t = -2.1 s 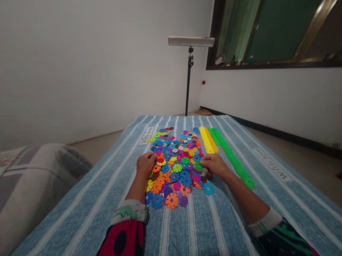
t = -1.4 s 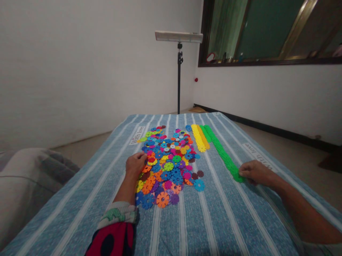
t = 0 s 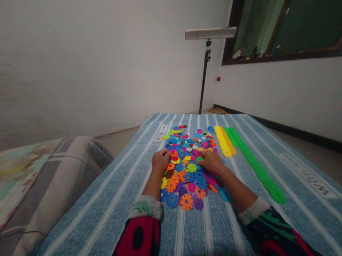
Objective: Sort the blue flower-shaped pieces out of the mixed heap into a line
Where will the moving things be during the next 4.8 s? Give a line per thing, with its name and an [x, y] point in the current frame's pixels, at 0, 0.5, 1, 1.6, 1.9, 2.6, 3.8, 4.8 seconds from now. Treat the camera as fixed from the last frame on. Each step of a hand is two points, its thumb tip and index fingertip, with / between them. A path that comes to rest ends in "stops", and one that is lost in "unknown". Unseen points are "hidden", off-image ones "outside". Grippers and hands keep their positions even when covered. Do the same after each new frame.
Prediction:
green flower-shaped piece: [199, 160] [239, 173] [281, 196] [284, 204] stops
left hand: [169, 153]/[171, 153] [169, 151]/[170, 151] [169, 151]/[170, 151] [169, 153]/[171, 153] [171, 156]/[172, 156] [176, 174]/[175, 161] [158, 159]/[160, 155] [160, 160]/[162, 151]
right hand: [199, 162]/[200, 160] [242, 170]/[242, 174] [280, 191]/[286, 197] [226, 181]/[228, 186] [189, 188]/[189, 179] [191, 182]/[192, 178] [193, 182]/[194, 182] [168, 171]/[173, 166]

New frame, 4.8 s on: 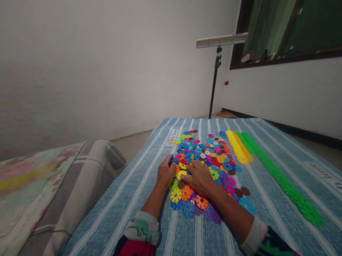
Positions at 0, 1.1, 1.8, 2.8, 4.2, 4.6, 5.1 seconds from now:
left hand: [173, 163]/[175, 155] [179, 166]/[176, 158] [178, 165]/[180, 162] [183, 170]/[184, 163] [187, 171]/[186, 164] [188, 165]/[189, 159] [206, 171]/[203, 166]
right hand: [182, 176]/[186, 170] [196, 198]/[198, 189] [208, 180]/[212, 182] [194, 204]/[193, 195] [206, 175]/[209, 175] [210, 171]/[214, 176] [212, 170]/[212, 174]

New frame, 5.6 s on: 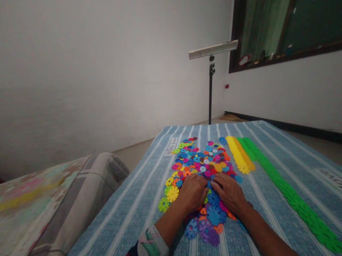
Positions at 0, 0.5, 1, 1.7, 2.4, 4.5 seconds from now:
left hand: [207, 189]/[206, 190] [207, 187]/[207, 189] [190, 174]/[192, 171] [175, 166]/[175, 166] [180, 168]/[179, 166] unknown
right hand: [212, 182]/[213, 187] [213, 182]/[213, 185] [215, 182]/[212, 181] [215, 182]/[212, 183] [217, 177]/[217, 178] [199, 156]/[202, 156]

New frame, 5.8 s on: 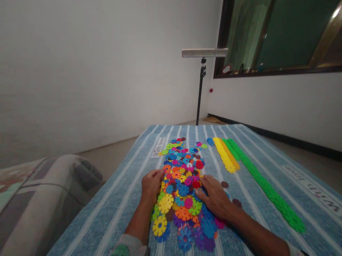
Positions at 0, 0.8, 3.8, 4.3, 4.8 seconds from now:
heap of mixed-color flower pieces: [183, 191] [185, 188] [191, 187] stops
right hand: [197, 190]/[198, 180] [218, 212]/[212, 200] unknown

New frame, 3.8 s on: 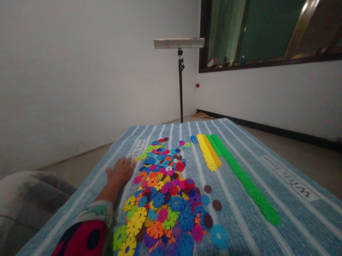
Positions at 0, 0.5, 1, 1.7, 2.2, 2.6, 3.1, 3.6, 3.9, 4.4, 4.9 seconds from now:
blue flower-shaped piece: hidden [180, 207] [180, 207] [174, 181] [180, 163] [186, 148] [195, 140] stops

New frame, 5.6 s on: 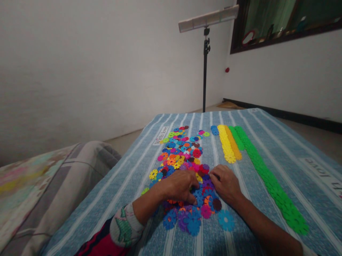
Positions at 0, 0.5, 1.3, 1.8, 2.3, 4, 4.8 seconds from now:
blue flower-shaped piece: [197, 197] [197, 192] [212, 131] [213, 131] [215, 132] [215, 132] hidden
blue flower-shaped piece: hidden hidden hidden hidden [197, 195] [212, 134] [215, 135]
left hand: [196, 205]/[196, 194] [196, 202]/[194, 198] [209, 132]/[211, 131] [209, 131]/[212, 129] [201, 166]/[201, 166] [215, 130]/[213, 132] [213, 134]/[214, 133]

